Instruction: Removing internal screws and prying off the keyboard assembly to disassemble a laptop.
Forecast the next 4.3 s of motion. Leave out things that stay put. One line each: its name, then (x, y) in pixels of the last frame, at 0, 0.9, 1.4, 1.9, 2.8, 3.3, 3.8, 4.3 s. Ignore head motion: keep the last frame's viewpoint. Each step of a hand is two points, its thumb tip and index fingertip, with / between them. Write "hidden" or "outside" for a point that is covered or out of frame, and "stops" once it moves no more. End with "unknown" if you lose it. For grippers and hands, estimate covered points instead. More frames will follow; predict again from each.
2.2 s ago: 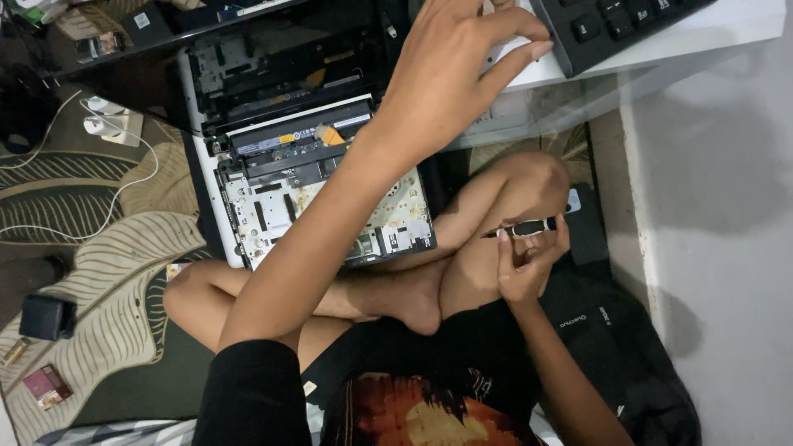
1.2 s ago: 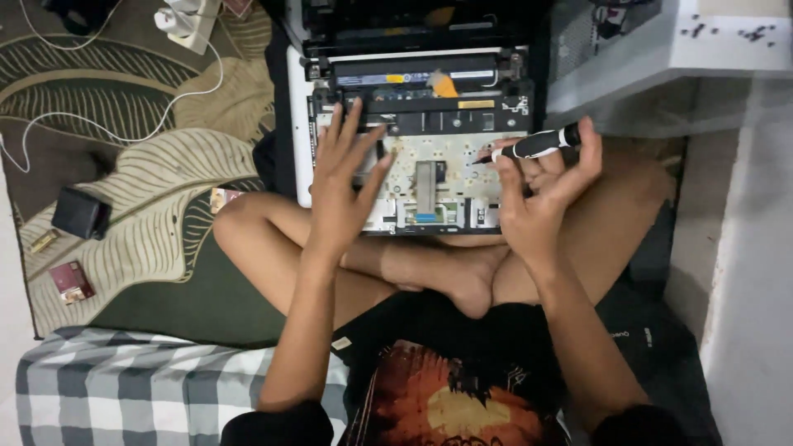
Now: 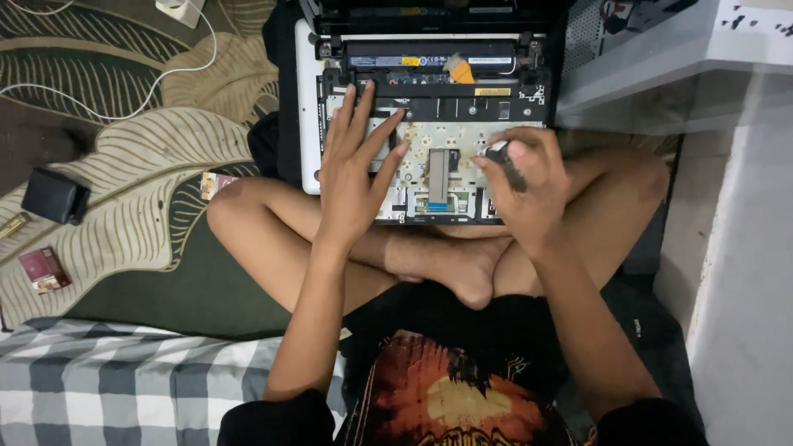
black and white screwdriver: (501, 157) (512, 152) (501, 149) (506, 144) (511, 139) (509, 137) (517, 134) (512, 140)
right hand: (480, 152)/(515, 141) (484, 161)/(534, 136) (487, 159)/(513, 134) (499, 154)/(529, 123) (492, 154)/(534, 114) (498, 155)/(532, 116) (497, 154)/(538, 113) (482, 158)/(529, 113)

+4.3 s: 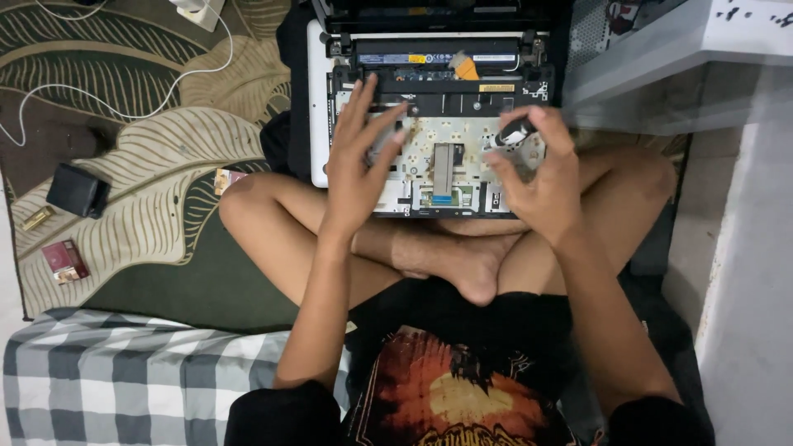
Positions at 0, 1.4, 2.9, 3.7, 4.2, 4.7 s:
black and white screwdriver: (514, 131) (547, 130) (602, 232) (572, 222) (569, 208) (559, 215)
black laptop keyboard with metal backing: (439, 147) (439, 147) (439, 147) (439, 147) (450, 165) (448, 188)
black laptop top case frame: (439, 147) (439, 147) (439, 147) (439, 147) (450, 168) (448, 190)
left hand: (401, 135)/(408, 104) (470, 163)/(474, 141) outside (313, 153)/(295, 145) (340, 214)/(334, 201) (347, 209)/(363, 204)
right hand: (485, 150)/(530, 103) (524, 142)/(604, 105) (578, 239)/(638, 224) (567, 218)/(570, 204) (534, 192)/(545, 183) (532, 196)/(529, 207)

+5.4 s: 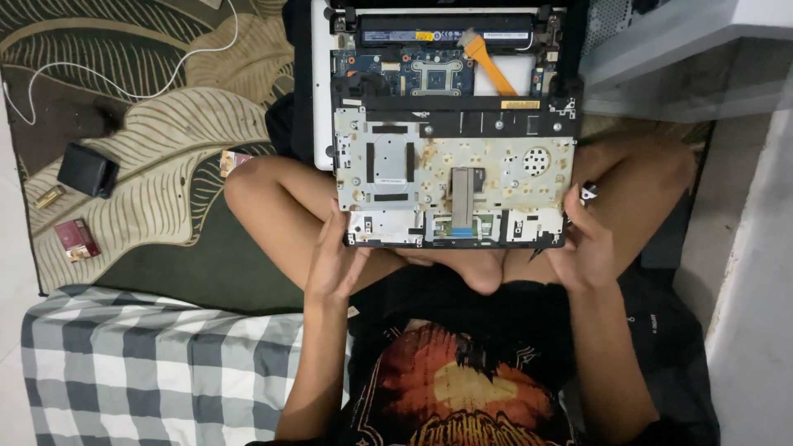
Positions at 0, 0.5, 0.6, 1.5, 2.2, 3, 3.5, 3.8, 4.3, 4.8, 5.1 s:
black and white screwdriver: (584, 197) (457, 261) (411, 253) (703, 290) (688, 296) (666, 266) (707, 269) (704, 267) (604, 230) (594, 221) (623, 236)
black laptop keyboard with metal backing: (455, 172) (442, 179) (442, 176) (631, 173) (635, 244) (603, 219) (646, 221) (664, 219) (532, 191) (473, 181) (475, 186)
black laptop top case frame: (455, 175) (443, 178) (442, 175) (429, 167) (424, 147) (441, 145) (418, 132) (403, 130) (428, 128) stops
left hand: (333, 201)/(366, 183) (365, 219)/(362, 191) (369, 223)/(366, 198) (329, 208)/(349, 188) (318, 189)/(334, 175) (313, 196)/(334, 183) (307, 182)/(326, 167) (308, 170)/(320, 147) (329, 174)/(313, 150) (385, 211)/(382, 186) (378, 212)/(372, 179)
right hand: (564, 183)/(563, 191) (415, 248)/(453, 244) (399, 230)/(421, 231) (693, 215)/(686, 193) (731, 253)/(748, 293) (686, 232)/(681, 213) (733, 240)/(730, 223) (732, 237)/(726, 227) (628, 197)/(627, 162) (578, 182)/(599, 176) (592, 204)/(637, 191)

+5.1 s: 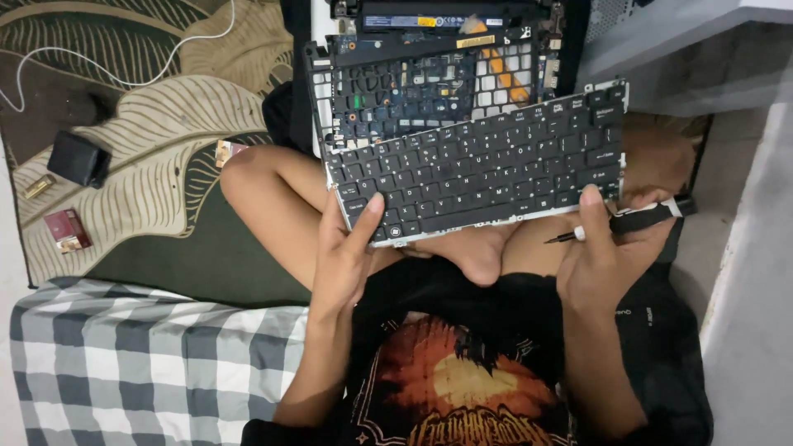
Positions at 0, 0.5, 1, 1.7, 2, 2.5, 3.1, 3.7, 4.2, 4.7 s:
black and white screwdriver: (626, 223) (641, 227) (592, 234) (598, 223) (626, 249) (473, 262) (484, 336) (582, 298) (613, 284) (579, 298)
black laptop keyboard with metal backing: (478, 167) (490, 173) (455, 209) (499, 216) (484, 202) (489, 179) (459, 179) (460, 163) (466, 156) (463, 151)
left hand: (377, 199)/(370, 166) (383, 205)/(367, 166) (349, 214)/(358, 190) (398, 238)/(441, 232) (391, 224)/(431, 214) (408, 244)/(452, 233) (404, 251)/(437, 230) (436, 223)/(433, 179) (455, 215)/(447, 157) (444, 215)/(431, 165)
right hand: (594, 190)/(640, 177) (603, 196)/(638, 220) (558, 212)/(581, 228) (583, 204)/(597, 214) (609, 227)/(615, 238) (416, 272)/(457, 247) (432, 269)/(484, 328) (489, 224)/(540, 311) (505, 206)/(570, 243) (479, 228)/(537, 298)

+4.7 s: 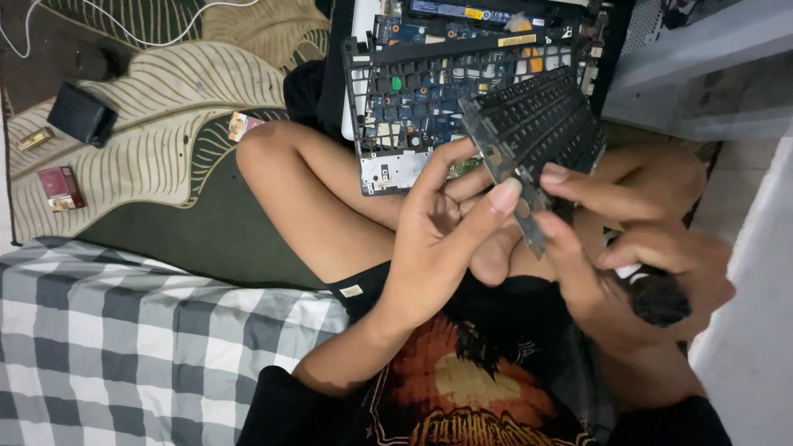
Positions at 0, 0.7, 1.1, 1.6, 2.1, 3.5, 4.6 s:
black and white screwdriver: (649, 290) (633, 207) (641, 218) (622, 219) (609, 238) (602, 174) (384, 232)
black laptop keyboard with metal backing: (537, 136) (458, 178) (446, 194) (459, 189) (476, 218) (478, 142) (465, 141)
black laptop top case frame: (456, 109) (456, 109) (456, 109) (456, 109) (456, 109) (472, 126) (464, 128)
left hand: (505, 199)/(493, 149) (321, 168)/(345, 140) (311, 164)/(341, 155) (349, 190)/(339, 150) (397, 219)/(373, 176) (360, 181)/(368, 189) (392, 245)/(411, 248)
right hand: (546, 215)/(600, 288) (608, 197)/(625, 204) (585, 213)/(627, 226) (573, 205)/(610, 223) (569, 221)/(597, 237) (558, 167)/(600, 160) (501, 112)/(505, 97)

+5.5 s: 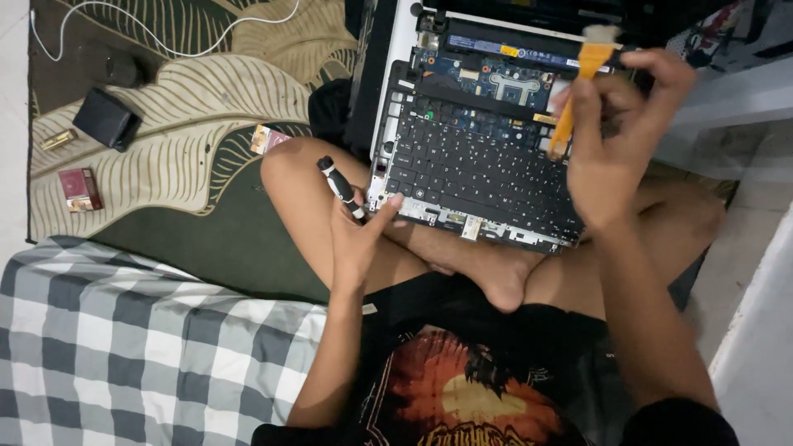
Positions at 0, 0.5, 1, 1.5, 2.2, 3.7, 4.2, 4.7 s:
black and white screwdriver: (341, 188) (348, 191) (347, 178) (349, 179) (350, 178) (356, 175) (349, 178) (346, 184)
black laptop keyboard with metal backing: (486, 173) (503, 166) stops
small orange brush: (580, 89) (480, 187) (451, 189) (517, 155) (486, 209) (678, 210) (561, 204) (771, 316)
left hand: (395, 199)/(359, 208) (404, 187)/(371, 200) (410, 179)/(372, 191) (410, 174)/(373, 188) (410, 176)/(374, 189) (410, 179)/(377, 197) (407, 176)/(371, 191) (377, 183)/(372, 181)
right hand: (587, 80)/(624, 69) (449, 193)/(446, 187) (429, 187)/(431, 188) (501, 152)/(491, 158) (476, 198)/(462, 205) (660, 201)/(641, 196) (547, 193)/(532, 195) (774, 297)/(755, 287)

